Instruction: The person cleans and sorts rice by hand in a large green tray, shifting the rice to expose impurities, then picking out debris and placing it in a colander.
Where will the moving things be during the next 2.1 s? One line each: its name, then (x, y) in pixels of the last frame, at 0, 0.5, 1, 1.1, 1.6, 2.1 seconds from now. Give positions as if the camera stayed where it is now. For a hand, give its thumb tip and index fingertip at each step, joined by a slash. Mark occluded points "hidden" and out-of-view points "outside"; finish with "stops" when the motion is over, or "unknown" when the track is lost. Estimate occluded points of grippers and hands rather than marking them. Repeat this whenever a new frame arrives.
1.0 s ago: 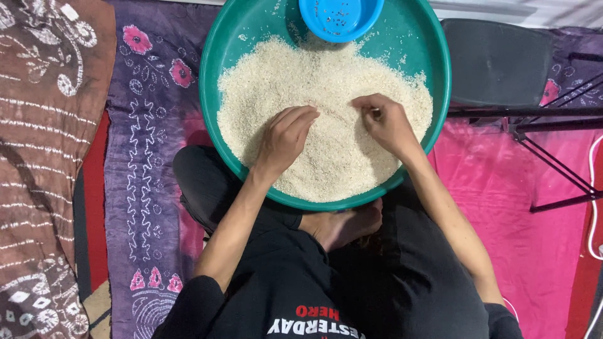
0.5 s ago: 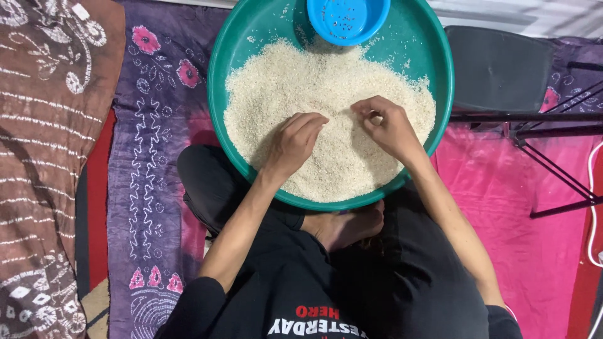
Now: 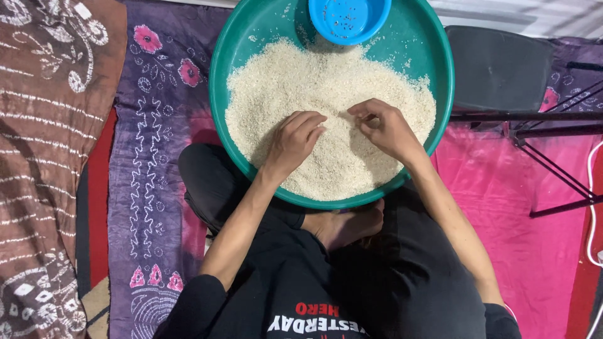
right hand: (357, 126)/(349, 114) (366, 118)/(354, 112) (357, 131)/(349, 115) (357, 131)/(348, 115) (354, 133)/(347, 110) (357, 121)/(358, 97)

